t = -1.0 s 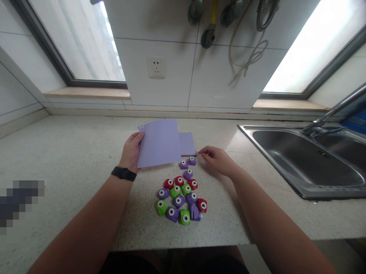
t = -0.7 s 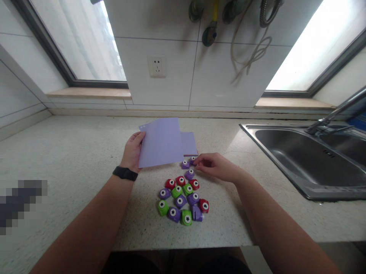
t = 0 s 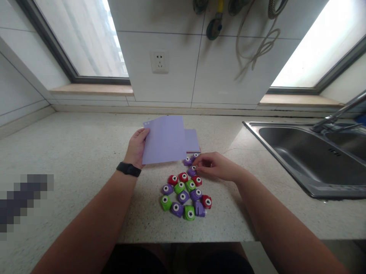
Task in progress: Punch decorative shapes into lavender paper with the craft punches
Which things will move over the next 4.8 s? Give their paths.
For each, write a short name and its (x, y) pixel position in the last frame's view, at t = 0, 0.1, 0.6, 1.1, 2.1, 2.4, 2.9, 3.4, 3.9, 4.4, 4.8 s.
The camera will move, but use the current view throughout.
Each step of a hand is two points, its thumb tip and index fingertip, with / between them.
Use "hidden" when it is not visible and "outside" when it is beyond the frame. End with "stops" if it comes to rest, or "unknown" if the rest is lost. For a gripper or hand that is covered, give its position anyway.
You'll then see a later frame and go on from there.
lavender paper sheet: (165, 140) (164, 140) (166, 141) (166, 142) (184, 173) (190, 180) (192, 182) (192, 184) (193, 186) (192, 186) (191, 181)
red craft punch: (197, 181) (197, 181) (197, 180) (197, 179) (217, 139) (205, 148) (201, 149) (199, 151) (198, 156) (197, 157) (200, 155)
left hand: (151, 130)/(147, 131) (151, 129)/(147, 131) (153, 130)/(149, 132) (154, 131)/(150, 133) (182, 147)/(176, 145) (187, 153)/(181, 151) (190, 155)/(186, 154) (191, 156)/(186, 155) (192, 157)/(188, 157) (192, 157)/(189, 157) (189, 151)/(189, 155)
right hand: (196, 169)/(194, 169) (197, 169)/(195, 170) (201, 184)/(198, 181) (200, 187)/(199, 177) (217, 144)/(216, 136) (205, 149)/(204, 145) (203, 151)/(201, 143) (199, 158)/(197, 145) (196, 163)/(196, 153) (196, 164)/(194, 153) (199, 165)/(199, 152)

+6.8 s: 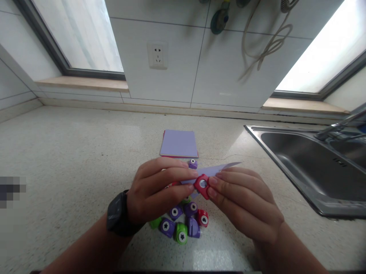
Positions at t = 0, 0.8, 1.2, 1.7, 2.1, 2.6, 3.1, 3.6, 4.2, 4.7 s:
lavender paper sheet: (205, 171) (207, 168) (207, 167) (202, 166) (201, 164) (198, 165) (195, 165) (193, 165) (193, 164) (188, 164)
red craft punch: (203, 186) (204, 183) (202, 183) (202, 182) (202, 181) (202, 183) (202, 181) (203, 181) (204, 182) (201, 174)
left hand: (190, 192)/(193, 193) (194, 193)/(200, 185) (191, 193)/(192, 191) (188, 190)/(190, 194) (188, 191)/(187, 195) (191, 196)/(189, 199) (191, 199)/(189, 199) (190, 196)/(191, 202) (189, 197)/(195, 210) (196, 185)/(196, 187)
right hand: (213, 191)/(210, 200) (214, 189)/(207, 196) (216, 192)/(206, 194) (215, 189)/(206, 189) (214, 188)/(208, 185) (212, 190)/(205, 185) (213, 186)/(206, 181) (216, 187)/(203, 186) (215, 191)/(202, 191) (203, 185)/(199, 168)

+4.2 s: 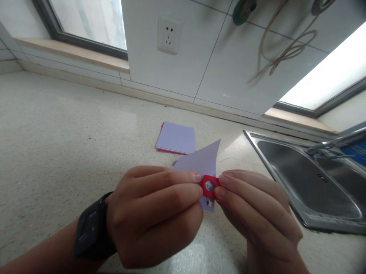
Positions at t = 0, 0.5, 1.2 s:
lavender paper sheet: (198, 164) (195, 163) (191, 166)
red craft punch: (210, 186) (206, 176) (203, 177)
left hand: (192, 205)/(197, 220) (201, 190)/(202, 192) (197, 185)/(203, 185)
right hand: (219, 197)/(209, 198) (205, 188)/(207, 170) (202, 188)/(202, 171)

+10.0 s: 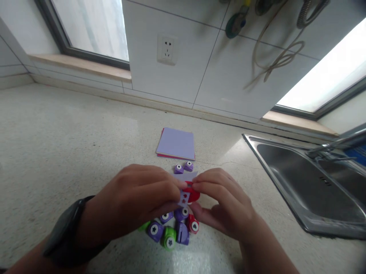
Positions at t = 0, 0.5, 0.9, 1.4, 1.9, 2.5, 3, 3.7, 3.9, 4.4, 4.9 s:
lavender paper sheet: (184, 180) (159, 173) (158, 170) (155, 158) (155, 158) (149, 149) (150, 149) (150, 148) stops
red craft punch: (192, 192) (200, 167) (206, 158) (197, 172) (194, 178) (193, 178) (188, 176) (181, 167) stops
purple craft punch: (180, 178) (180, 178) (180, 178) (180, 178) (180, 178) (180, 178) (178, 178) (171, 170) (171, 170) (174, 176) (177, 179)
left hand: (182, 204)/(176, 208) (165, 153)/(161, 156) (158, 142)/(160, 149) (138, 128)/(141, 134) (134, 127)/(137, 133) (117, 120)/(123, 127) (118, 121)/(125, 127) (117, 120)/(122, 128) (115, 119)/(120, 127) (111, 118)/(119, 124) (116, 119)/(124, 124)
right hand: (190, 202)/(192, 191) (199, 175)/(204, 165) (203, 165)/(208, 156) (196, 177)/(198, 172) (191, 179)/(195, 183) (191, 185)/(201, 182) (189, 201)/(180, 190) (181, 195)/(174, 169) (183, 182)/(176, 168) (183, 182)/(175, 172) (198, 164)/(199, 158)

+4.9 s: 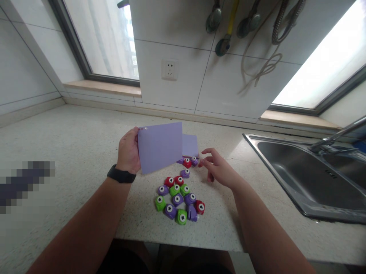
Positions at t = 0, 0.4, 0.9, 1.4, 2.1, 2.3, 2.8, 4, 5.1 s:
lavender paper sheet: (161, 146) (164, 151) (167, 154) (165, 152) (166, 152) (165, 150) (170, 150) (168, 151) (164, 153)
purple craft punch: (192, 214) (192, 214) (192, 214) (192, 214) (192, 214) (192, 214) (192, 214) (195, 207) (190, 210)
red craft punch: (200, 206) (200, 206) (200, 206) (200, 206) (200, 206) (200, 206) (200, 206) (207, 211) (198, 203)
left hand: (138, 127)/(143, 131) (148, 130)/(150, 135) (163, 143)/(161, 137) (161, 144)/(160, 141) (161, 149)/(161, 146) (159, 147)/(159, 144) (162, 146)/(164, 142) (158, 147)/(161, 142) (156, 148)/(159, 143)
right hand: (201, 159)/(203, 155) (197, 168)/(192, 163) (197, 169)/(193, 166) (197, 170)/(194, 167) (198, 170)/(196, 171) (199, 170)/(196, 171) (195, 173)/(196, 176) (201, 215)/(198, 207) (203, 210)/(197, 202)

